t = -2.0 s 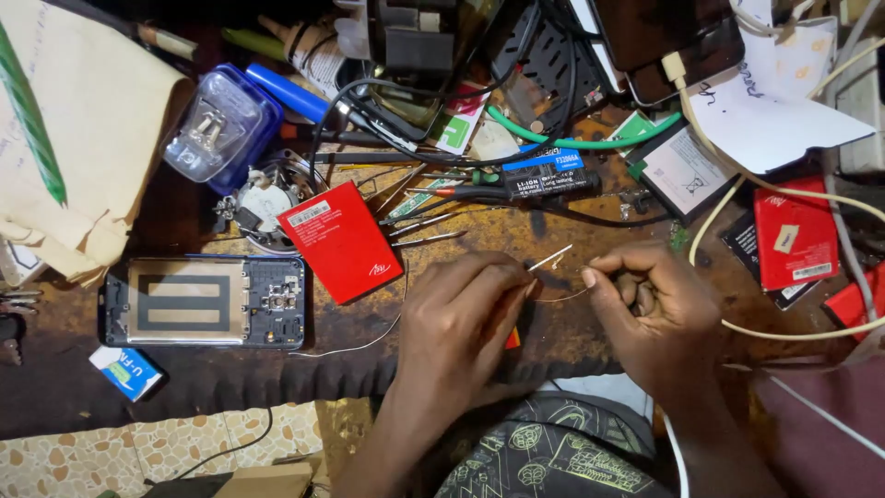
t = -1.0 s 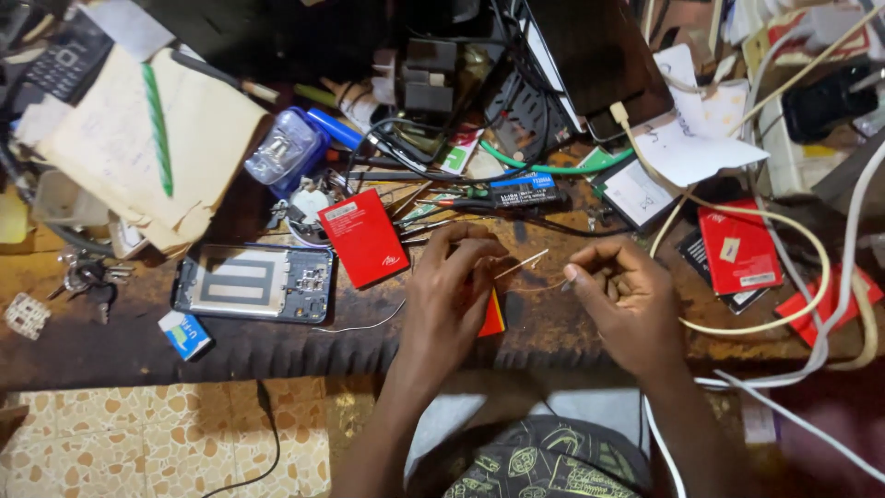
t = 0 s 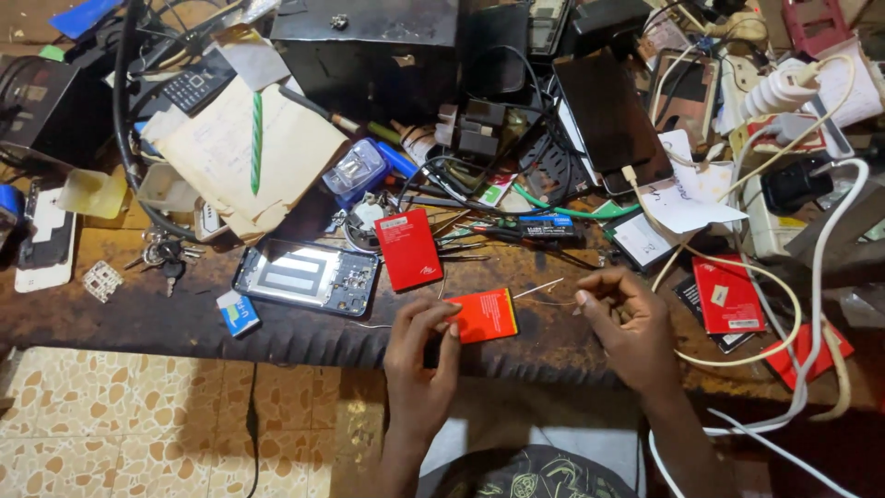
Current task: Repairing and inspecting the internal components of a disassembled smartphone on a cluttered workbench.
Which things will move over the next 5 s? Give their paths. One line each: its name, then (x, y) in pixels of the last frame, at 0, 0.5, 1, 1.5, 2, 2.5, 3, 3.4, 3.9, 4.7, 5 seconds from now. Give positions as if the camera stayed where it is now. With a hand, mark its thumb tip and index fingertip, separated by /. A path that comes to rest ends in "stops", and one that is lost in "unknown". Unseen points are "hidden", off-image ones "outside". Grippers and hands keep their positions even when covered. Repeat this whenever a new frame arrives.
red itel phone battery: (408, 250) (408, 250) (408, 250) (404, 241) (415, 246) (393, 174) (396, 191) (383, 189) (388, 189) (382, 190) (379, 189)
left hand: (451, 324)/(456, 310) (444, 331)/(452, 314) (428, 300)/(427, 284) (408, 267)/(390, 238) (398, 253)/(380, 249) (375, 180)/(364, 174) (382, 220)/(380, 189) (433, 226)/(427, 215) (412, 231)/(424, 210) (404, 230)/(414, 212) (411, 221)/(421, 210)

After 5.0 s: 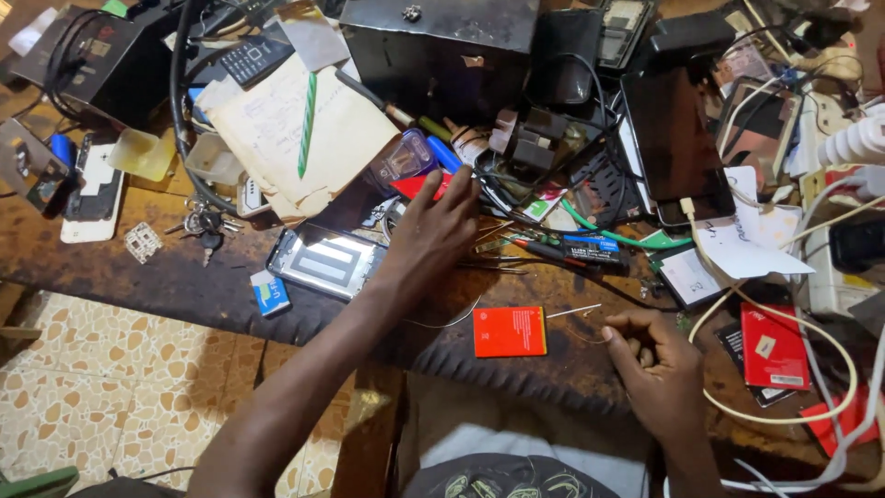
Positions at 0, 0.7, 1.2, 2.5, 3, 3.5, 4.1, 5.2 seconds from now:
orange-red battery with yellow edge: (510, 332) (510, 332) (510, 332) (510, 332) (510, 332) (519, 327) (521, 315) (497, 323)
left hand: (450, 222)/(462, 212) (453, 237)/(458, 223) (442, 251)/(455, 232) (441, 223)/(458, 210) (498, 282)/(501, 251) (494, 341)/(499, 327) (482, 332)/(488, 332) (457, 352)/(463, 350)
right hand: (611, 332)/(611, 324) (611, 332)/(612, 324) (609, 330)/(609, 322) (613, 331)/(613, 323) (612, 328)/(615, 320) (589, 318)/(582, 279) (578, 299)/(574, 282) (601, 319)/(602, 320)

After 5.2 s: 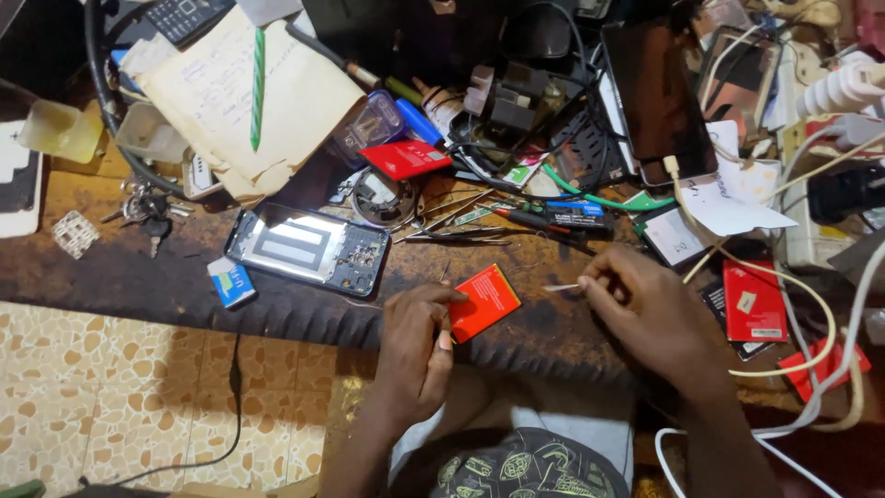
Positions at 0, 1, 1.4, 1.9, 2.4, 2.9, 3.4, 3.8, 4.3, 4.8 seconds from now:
thin yellow strip: hidden (582, 399) (589, 386) (587, 383) (593, 401) (589, 391) (575, 338) (566, 305) (573, 300) (573, 300)
small silver metal rod: (564, 288) (556, 246) stops
left hand: (443, 335)/(448, 333) (577, 415)/(578, 427) (586, 400)/(580, 424) (566, 395)/(562, 400) (566, 394)/(566, 397) (584, 383)/(579, 395) (514, 299)/(504, 273) (515, 260)/(512, 236) (525, 265)/(528, 259) (529, 270)/(533, 261)
right hand: (587, 289)/(589, 291) (597, 400)/(592, 393) (598, 372)/(595, 371) (604, 369)/(605, 374) (601, 403)/(599, 403) (601, 399)/(598, 401) (578, 332)/(582, 328) (589, 305)/(588, 290) (567, 255)/(565, 229) (569, 264)/(565, 251)

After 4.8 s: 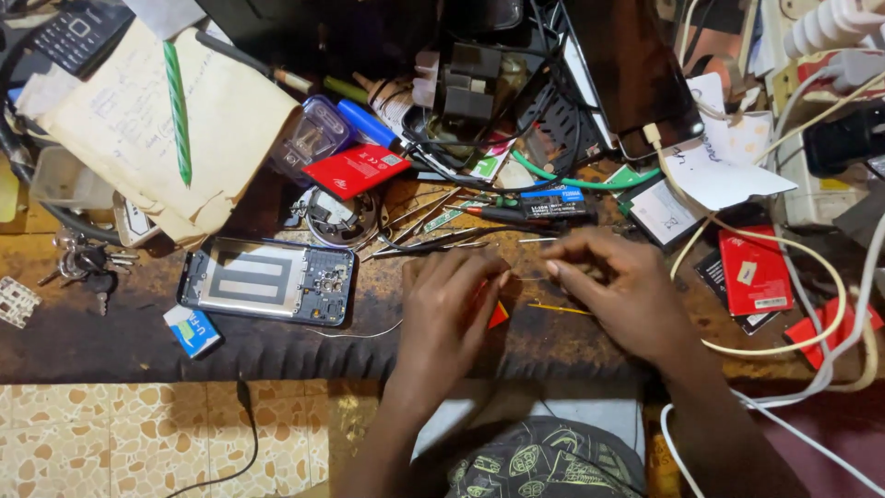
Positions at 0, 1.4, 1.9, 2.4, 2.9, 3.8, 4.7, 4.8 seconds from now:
thin yellow strip: (560, 308) (548, 301) (543, 301) (540, 300) (538, 302) (541, 301) (565, 309) (559, 308)
left hand: (505, 284)/(508, 274) (530, 348)/(516, 290) (505, 305)/(509, 288) (509, 298)/(510, 283) (531, 380)/(510, 293) (509, 320)/(514, 292) (503, 298)/(505, 281) (504, 290)/(503, 277)
right hand: (550, 267)/(544, 252) (553, 305)/(553, 291) (547, 299)/(545, 289) (548, 301)/(544, 292) (547, 301)/(545, 292) (546, 298)/(545, 286) (560, 292)/(559, 287) (554, 289)/(556, 287)

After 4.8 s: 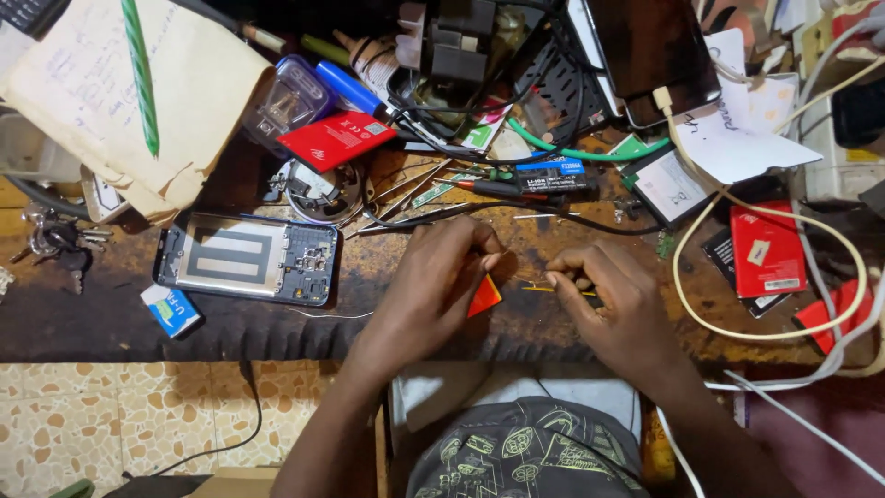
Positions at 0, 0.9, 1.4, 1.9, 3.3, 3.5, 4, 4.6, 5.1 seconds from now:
thin yellow strip: (556, 290) (550, 287) (555, 287) (552, 288) (548, 286) (549, 287) (542, 285) (536, 292) (544, 295)
left hand: (497, 271)/(495, 257) (500, 278)/(504, 247) (506, 291)/(490, 250) (484, 269)/(489, 259) (500, 265)/(491, 257) (497, 277)/(497, 266) (516, 280)/(514, 271) (506, 290)/(509, 276) (510, 306)/(506, 277)
right hand: (551, 270)/(554, 267) (546, 276)/(546, 271) (551, 277)/(549, 272) (549, 278)/(548, 271) (553, 283)/(553, 276) (554, 283)/(553, 276) (544, 296)/(544, 289) (537, 318)/(537, 304) (536, 295)/(537, 287)

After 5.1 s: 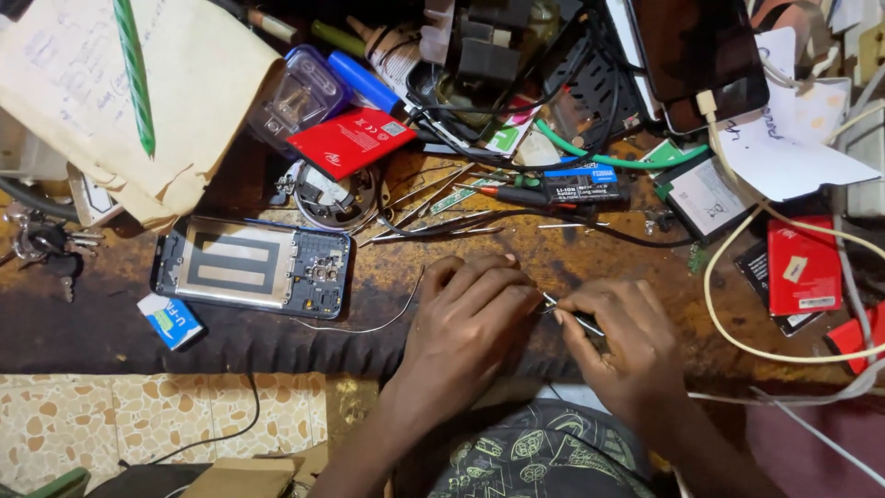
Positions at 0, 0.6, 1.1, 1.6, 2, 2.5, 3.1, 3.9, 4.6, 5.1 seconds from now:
thin yellow strip: (571, 313) (574, 314) (579, 296) (560, 300) (557, 296) (568, 298) stops
left hand: (540, 327)/(535, 295) (523, 310)/(532, 292) (534, 320)/(532, 313) (535, 311)/(533, 307) (520, 309)/(535, 298) (540, 305)/(546, 286) (547, 311)/(549, 283) (540, 301)/(541, 287) (535, 300)/(542, 288) (542, 302)/(544, 288)
right hand: (563, 312)/(564, 304) (575, 321)/(582, 304) (591, 307)/(593, 294) (577, 306)/(575, 295) (572, 309)/(571, 287) (586, 298)/(584, 292) (574, 288)/(579, 283) stops

